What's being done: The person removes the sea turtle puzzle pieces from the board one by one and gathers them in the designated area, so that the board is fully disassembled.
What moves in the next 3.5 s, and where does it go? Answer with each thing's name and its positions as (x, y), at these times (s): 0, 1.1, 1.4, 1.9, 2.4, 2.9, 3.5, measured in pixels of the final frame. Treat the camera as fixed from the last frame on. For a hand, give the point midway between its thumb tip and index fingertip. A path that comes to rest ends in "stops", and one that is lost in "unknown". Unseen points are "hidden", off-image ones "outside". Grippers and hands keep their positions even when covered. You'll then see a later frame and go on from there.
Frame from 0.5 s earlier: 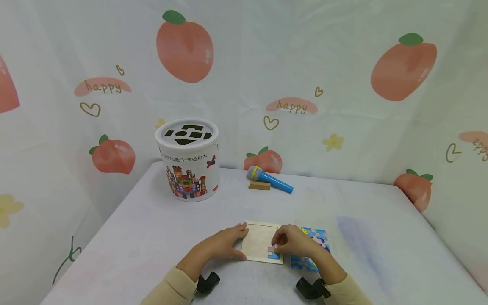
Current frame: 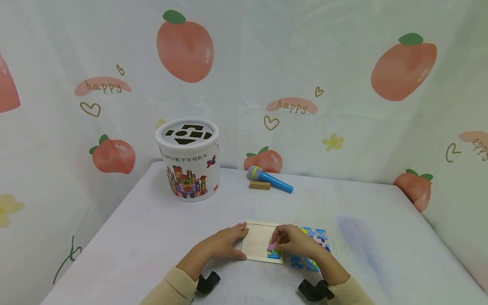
blue and pink puzzle piece: (273, 252) (293, 262) (303, 264) (316, 265) (329, 267) (329, 266) hidden
right hand: (270, 248) (289, 256) (300, 258) (316, 260) (328, 262) (331, 267) unknown

